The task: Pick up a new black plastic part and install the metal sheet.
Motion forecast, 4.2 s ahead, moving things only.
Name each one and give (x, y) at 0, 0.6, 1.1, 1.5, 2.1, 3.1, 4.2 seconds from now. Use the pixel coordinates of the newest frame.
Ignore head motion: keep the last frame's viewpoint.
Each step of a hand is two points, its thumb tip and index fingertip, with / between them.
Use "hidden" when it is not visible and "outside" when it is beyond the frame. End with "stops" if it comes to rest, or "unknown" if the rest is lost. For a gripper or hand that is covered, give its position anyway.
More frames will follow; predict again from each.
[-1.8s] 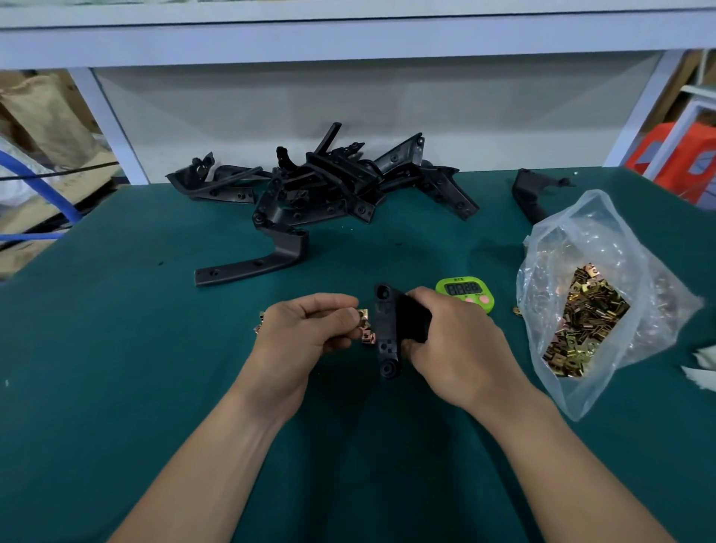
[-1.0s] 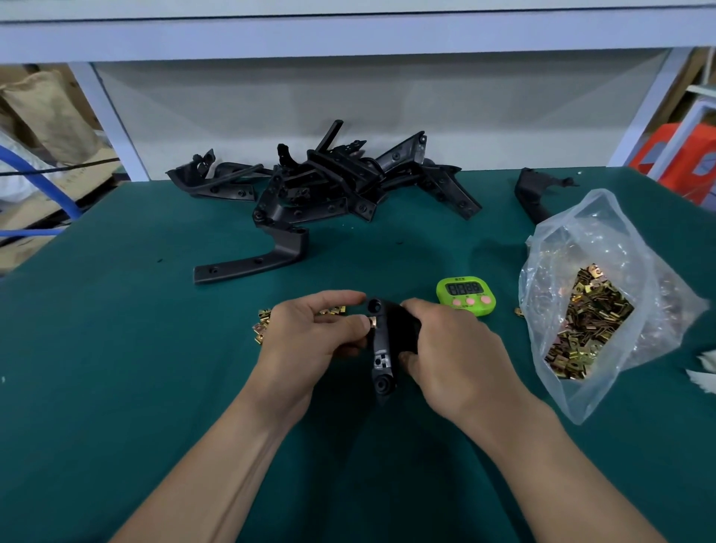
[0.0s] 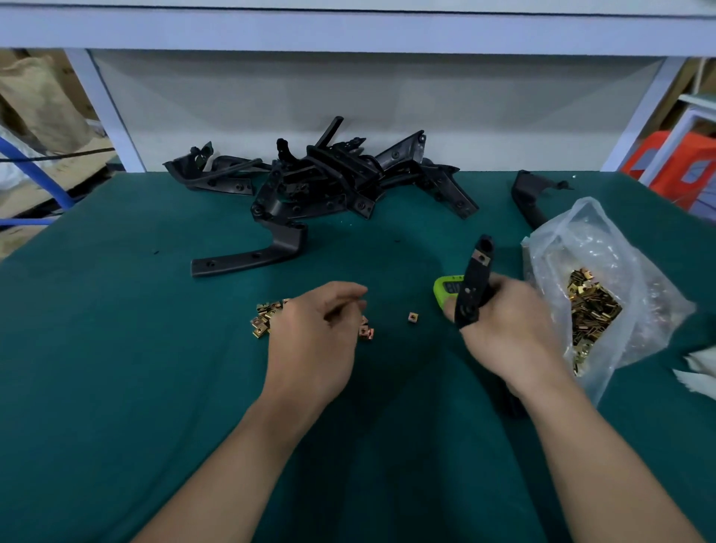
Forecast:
black plastic angled bracket: (474, 287) (404, 309) (409, 314) (442, 289) (427, 306) (411, 308) (683, 352)
small brass metal clip: (481, 257) (400, 285) (403, 282) (442, 256) (421, 284) (403, 298) (655, 255)
small brass metal clip: (413, 318) (405, 320) (399, 322) (394, 323) (394, 320) (398, 338) hidden
left hand: (351, 305)/(369, 293) (356, 318)/(373, 310) (380, 327)/(391, 315) (384, 326)/(393, 318) (393, 332)/(398, 307) (424, 329)/(413, 357) (617, 302)/(648, 281)
right hand: (445, 291)/(458, 299) (402, 321)/(418, 321) (404, 323)/(414, 339) (406, 317)/(399, 321) (430, 322)/(431, 306) (429, 329)/(432, 320) (674, 410)/(657, 376)

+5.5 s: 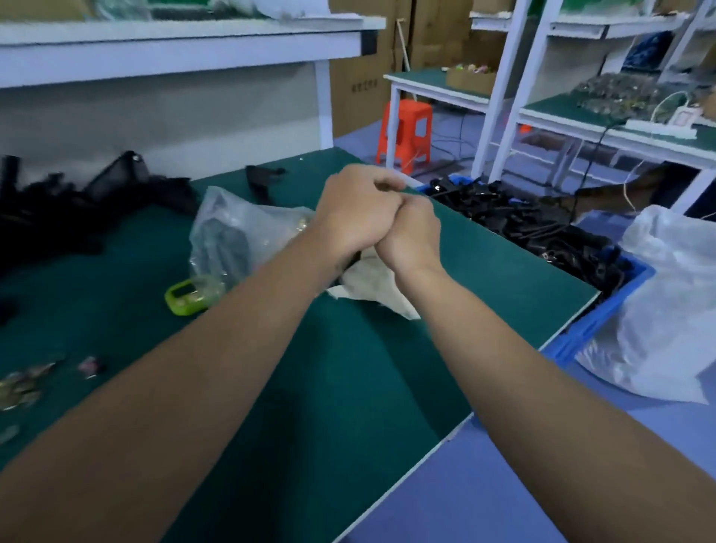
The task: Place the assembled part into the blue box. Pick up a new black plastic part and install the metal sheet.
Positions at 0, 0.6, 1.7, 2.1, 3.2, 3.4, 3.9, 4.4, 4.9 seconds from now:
long black plastic bracket: outside outside (31, 333) outside outside outside outside outside outside
black plastic angled bracket: hidden hidden outside outside outside outside (20, 321) (31, 314) (103, 303)
handful of brass metal clips: hidden hidden (260, 300) (143, 308) (59, 381) stops
left hand: (389, 198)/(417, 193) outside/(3, 285) (35, 334)/(54, 316) outside outside outside outside outside (2, 363)/(19, 349)
right hand: (383, 216)/(369, 214) (225, 263)/(224, 275) (257, 313)/(258, 319) (128, 315)/(116, 327) outside (1, 284)/outside (77, 297)/(79, 310) (91, 337)/(74, 352) (132, 332)/(119, 291)

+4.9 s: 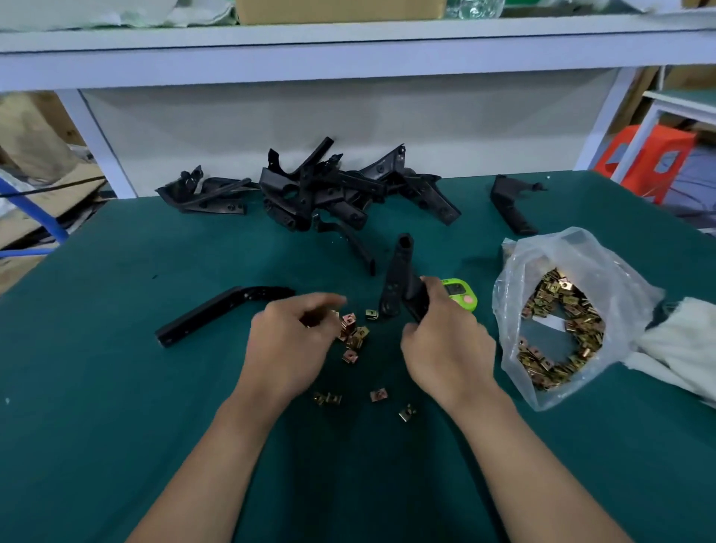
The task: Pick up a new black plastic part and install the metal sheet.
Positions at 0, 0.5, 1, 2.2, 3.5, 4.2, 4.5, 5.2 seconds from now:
black plastic angled bracket: (404, 284) (396, 299) (395, 304) (395, 306) (385, 323) (388, 320) (385, 315) (380, 320)
small copper-colored metal clip: (378, 395) (378, 395) hidden (332, 307) (352, 310) (358, 308) (350, 313) (350, 310)
left hand: (335, 310)/(348, 303) (346, 329)/(355, 324) (383, 402)/(386, 390) (323, 310)/(337, 292) (346, 314)/(350, 308) (368, 319)/(363, 297) (380, 314)/(331, 258) (355, 310)/(345, 298)
right hand: (417, 320)/(418, 278) (411, 334)/(409, 302) (396, 328)/(405, 323) (400, 333)/(408, 325) (400, 341)/(405, 327) (406, 340)/(417, 331) (411, 337)/(415, 333) (398, 341)/(408, 336)

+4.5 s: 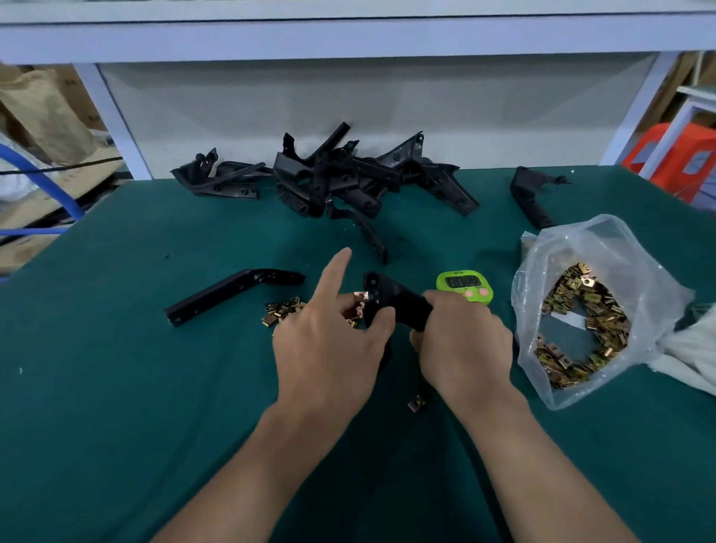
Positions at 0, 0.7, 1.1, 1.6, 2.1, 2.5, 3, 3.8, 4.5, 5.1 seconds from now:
black plastic angled bracket: (396, 302) (391, 307) (389, 307) (392, 305) (388, 302) (409, 291) (423, 285) (421, 281) (419, 282) (406, 298)
small copper-colored metal clip: (361, 297) (361, 295) (367, 294) (365, 294) (364, 295) (396, 272) (412, 260) (411, 259) (409, 260) (393, 277)
small brass metal clip: (416, 404) (416, 404) (416, 404) (416, 404) (416, 404) (416, 404) (399, 362) (370, 291) (381, 305) (381, 312)
left hand: (392, 299)/(344, 240) (366, 295)/(357, 283) (358, 288)/(368, 297) (386, 297)/(382, 298) (383, 297)/(367, 331) (379, 312)/(386, 337) (434, 382)/(420, 391) (374, 296)/(378, 288) (364, 298)/(386, 303) (373, 310)/(383, 301)
right hand: (423, 326)/(427, 321) (409, 329)/(420, 324) (411, 331)/(422, 330) (410, 328)/(417, 321) (410, 326)/(417, 324) (427, 314)/(436, 307) (432, 313)/(443, 295) (433, 309)/(437, 302) (431, 312)/(440, 312) (422, 322)/(424, 307)

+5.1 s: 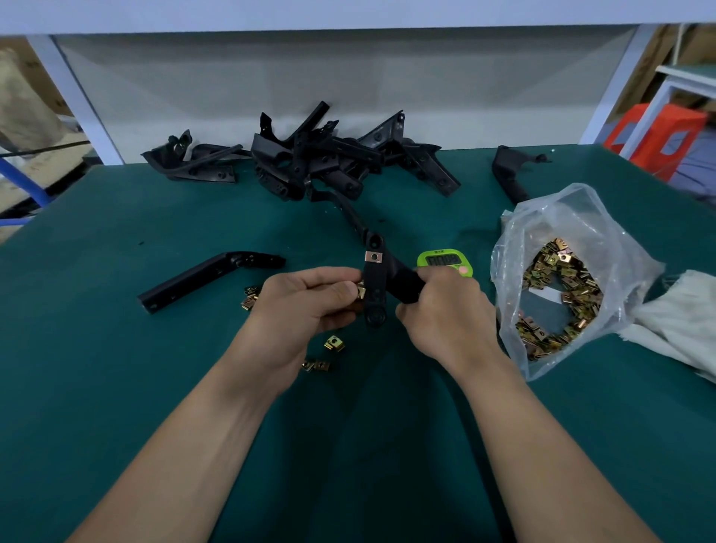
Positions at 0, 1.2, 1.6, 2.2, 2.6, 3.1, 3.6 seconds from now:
black plastic angled bracket: (387, 278) (385, 287) (377, 288) (374, 273) (367, 257) (540, 315) outside
small copper-colored metal clip: (374, 257) (366, 272) (358, 273) (359, 256) (346, 243) (487, 268) hidden
small brass metal clip: (360, 291) (362, 310) (369, 310) (353, 295) (338, 281) hidden hidden
left hand: (352, 289)/(362, 280) (359, 316)/(368, 277) (365, 311)/(377, 280) (372, 292)/(352, 327) (355, 282)/(342, 314) (487, 292)/(501, 287) outside
right hand: (403, 301)/(405, 286) (417, 304)/(411, 291) (414, 309)/(406, 297) (403, 300)/(401, 296) (378, 297)/(393, 289) (544, 384)/(535, 356) outside

